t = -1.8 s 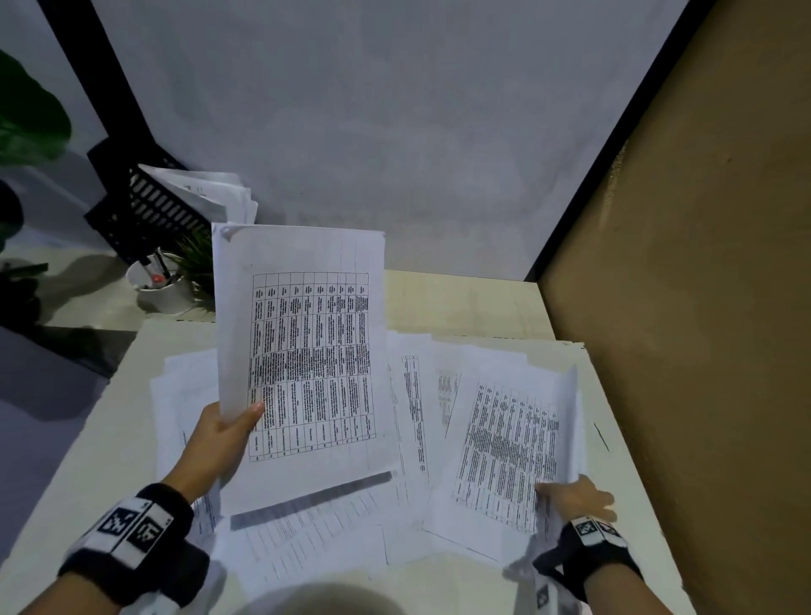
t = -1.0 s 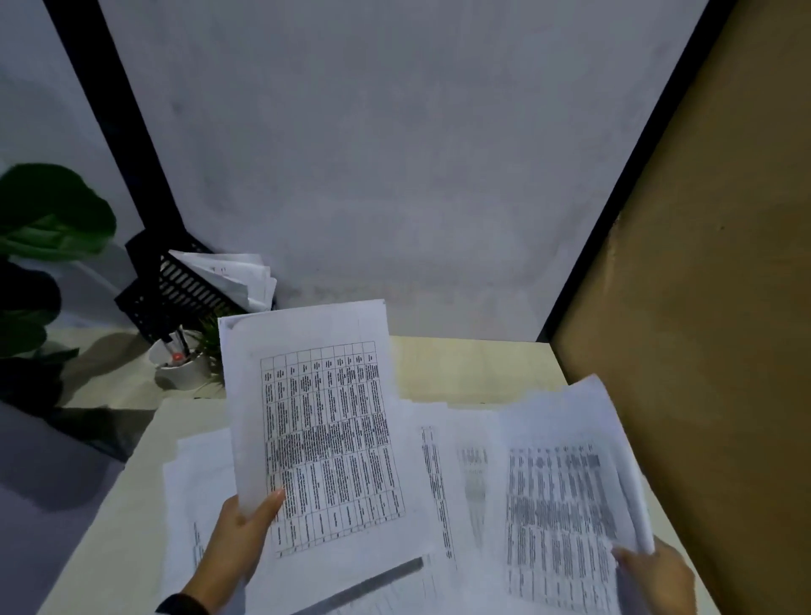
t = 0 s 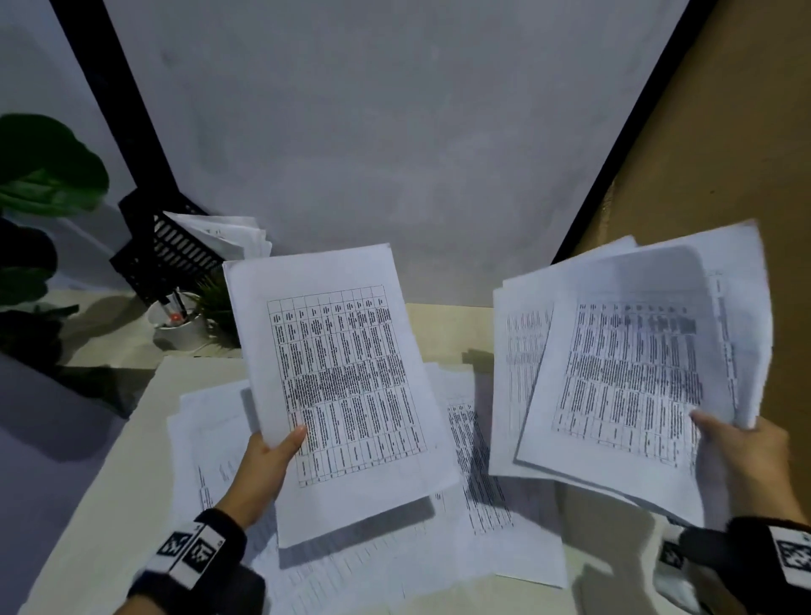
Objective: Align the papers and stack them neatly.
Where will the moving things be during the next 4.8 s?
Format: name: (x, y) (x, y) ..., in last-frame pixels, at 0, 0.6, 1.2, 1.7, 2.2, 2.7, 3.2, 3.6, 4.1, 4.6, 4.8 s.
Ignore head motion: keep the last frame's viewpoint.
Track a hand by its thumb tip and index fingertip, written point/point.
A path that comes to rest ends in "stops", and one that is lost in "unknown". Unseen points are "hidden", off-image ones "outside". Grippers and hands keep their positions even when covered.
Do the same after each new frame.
stack of printed papers: (342, 391) (372, 359) (386, 372) (366, 392) (342, 422) (321, 418) (308, 421) (298, 427) (304, 425) (294, 437) (285, 423)
loose sheets with dark table print: (627, 374) (499, 364) hidden hidden hidden hidden hidden hidden hidden hidden hidden
left hand: (303, 421)/(305, 405) (335, 388)/(341, 374) (327, 393)/(328, 371) (329, 424)/(313, 406) (295, 415)/(282, 401) (275, 424)/(274, 389) (254, 411)/(258, 386) (214, 372)/(246, 360) (255, 408)/(252, 379) (238, 449)/(247, 398) (215, 432)/(219, 393)
right hand: (688, 408)/(703, 413) (506, 412)/(507, 398) (467, 376)/(453, 378) (409, 423)/(420, 406) (395, 409)/(408, 380) (370, 410)/(378, 380) (362, 420)/(366, 399) (376, 342)/(368, 346) (361, 365)/(366, 354) (345, 417)/(351, 382) (339, 394)/(345, 362)

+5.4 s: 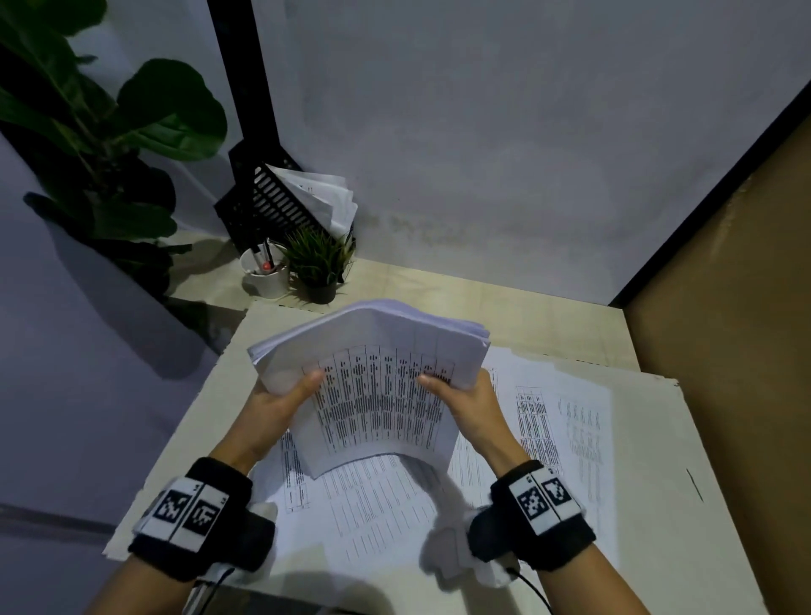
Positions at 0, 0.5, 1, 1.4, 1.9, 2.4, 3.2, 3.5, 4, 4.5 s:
stack of printed papers: (374, 384) (369, 394) (398, 362) (365, 394) (349, 402) (359, 398) (414, 386) (402, 355) (460, 352) (470, 331)
loose sheets with tables and handwriting: (542, 431) (542, 431) (542, 431) (542, 431) (526, 439) (530, 447) (697, 380) (586, 415) hidden hidden
left hand: (322, 379)/(323, 353) (314, 383)/(316, 356) (345, 377)/(344, 362) (327, 397)/(328, 402) (310, 410)/(307, 409) (316, 405)/(315, 400) (393, 387)/(391, 373) (387, 401)/(400, 403) (391, 372)/(400, 346) (428, 375)/(420, 346)
right hand: (417, 379)/(424, 361) (410, 381)/(421, 350) (443, 336)/(446, 331) (523, 425)/(543, 426) (530, 472)/(572, 484) (551, 477)/(563, 472) (700, 411)/(710, 397) (532, 425)/(528, 406) (526, 406)/(535, 379) (487, 397)/(504, 380)

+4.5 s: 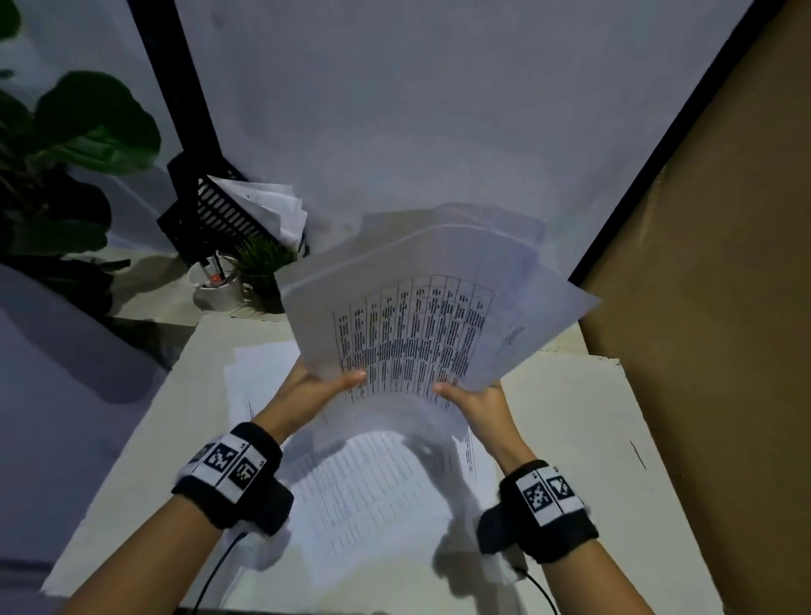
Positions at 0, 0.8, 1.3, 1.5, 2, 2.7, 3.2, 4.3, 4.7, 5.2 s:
stack of printed papers: (408, 323) (378, 356) (370, 358) (370, 359) (376, 367) (373, 384) (443, 379) (461, 392) (464, 398) (472, 399)
loose sheets with faint table print: (336, 476) (336, 476) (336, 476) (336, 476) (336, 476) (336, 476) (336, 476) (305, 431) (313, 437) (201, 394)
left hand: (368, 368)/(361, 341) (335, 364)/(329, 329) (329, 313)/(336, 302) (319, 309)/(328, 301) (307, 294)/(333, 289) (323, 361)/(315, 328) (282, 449)/(219, 444) (293, 451)/(278, 451) (313, 451)/(304, 449) (204, 409)/(209, 397)
right hand: (430, 385)/(445, 367) (420, 355)/(432, 330) (459, 264)/(450, 303) (463, 259)/(455, 299) (449, 291)/(441, 291) (416, 360)/(423, 329) (473, 360)/(476, 354) (493, 378)/(501, 377) (497, 382)/(504, 383) (517, 378)/(517, 380)

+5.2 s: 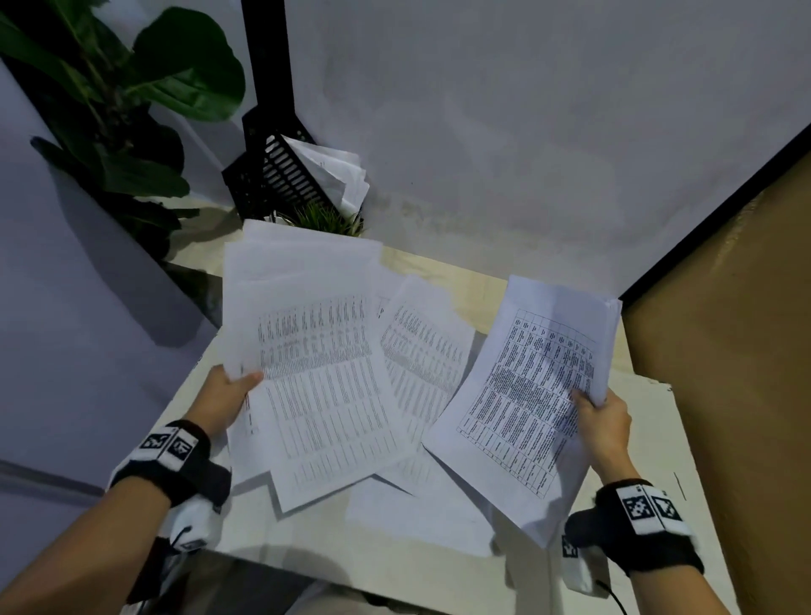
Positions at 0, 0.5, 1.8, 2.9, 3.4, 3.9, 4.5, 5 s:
stack of printed papers: (526, 403) (506, 383) (469, 325) (494, 369) (486, 379) (476, 371) (474, 350) (322, 373)
loose sheets with faint table print: (317, 368) (350, 393) hidden hidden hidden hidden hidden hidden
left hand: (262, 370)/(265, 358) (287, 380)/(291, 375) (419, 349)/(413, 323) (416, 277)/(441, 279) (428, 301)/(447, 286) (441, 340)/(432, 325) (430, 355)/(418, 341) (282, 384)/(283, 379)
right hand: (578, 391)/(578, 393) (561, 374)/(552, 367) (507, 356)/(519, 339) (627, 310)/(562, 325) (577, 325)/(557, 319) (519, 361)/(537, 344) (520, 339)/(522, 336) (482, 446)/(552, 461)

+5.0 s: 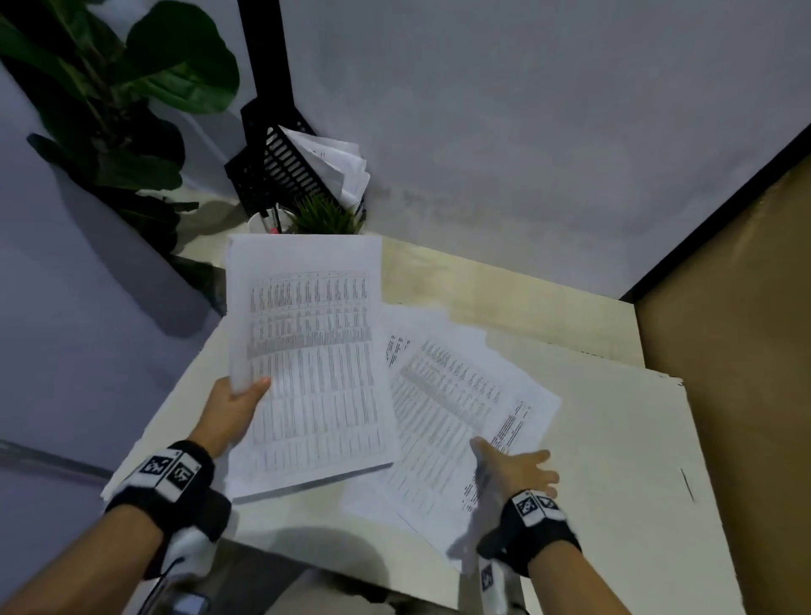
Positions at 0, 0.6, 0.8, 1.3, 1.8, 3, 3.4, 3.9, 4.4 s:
stack of printed papers: (312, 364) (289, 387) (287, 389) (270, 399) (312, 382) (455, 297) (454, 322) (454, 338) (443, 343)
fanned sheets with bold heading: (444, 425) (424, 416) (426, 413) (484, 405) (528, 383) hidden hidden hidden hidden
left hand: (270, 375)/(273, 370) (246, 400)/(250, 394) (242, 404)/(247, 399) (229, 414)/(233, 410) (272, 392)/(275, 388) (387, 328)/(386, 301) (397, 375)/(391, 358) (414, 345)/(398, 313) (399, 351)/(397, 306)
right hand: (474, 439)/(547, 455) (450, 456)/(484, 450) (450, 456)/(468, 461) (525, 453)/(535, 458) (558, 451)/(558, 447) (499, 370)/(506, 345) (477, 389)/(492, 362) (492, 363)/(506, 338) (489, 362)/(499, 323)

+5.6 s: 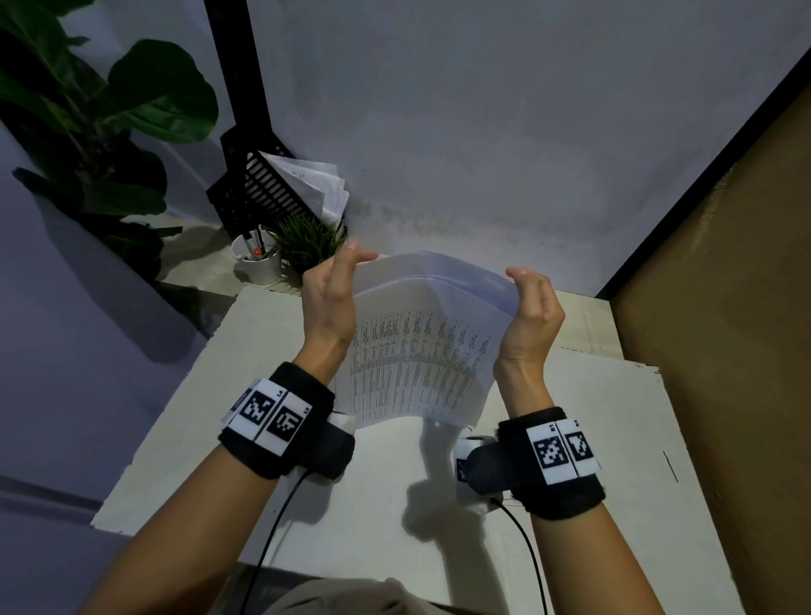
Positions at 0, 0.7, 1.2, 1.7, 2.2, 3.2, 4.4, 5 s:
stack of printed papers: (422, 342) (414, 353) (410, 366) (408, 363) (408, 348) (407, 361) (448, 332) (410, 370)
left hand: (361, 239)/(381, 259) (385, 337)/(376, 317) (366, 340)/(364, 313) (367, 335)/(371, 316) (365, 317)/(371, 296) (368, 322)/(353, 300) (337, 334)/(345, 305) (348, 388)/(338, 371)
right hand: (518, 270)/(502, 274) (449, 358)/(456, 338) (451, 355)/(463, 331) (463, 345)/(465, 324) (456, 327)/(466, 311) (460, 322)/(465, 301) (557, 303)/(545, 298) (474, 400)/(484, 394)

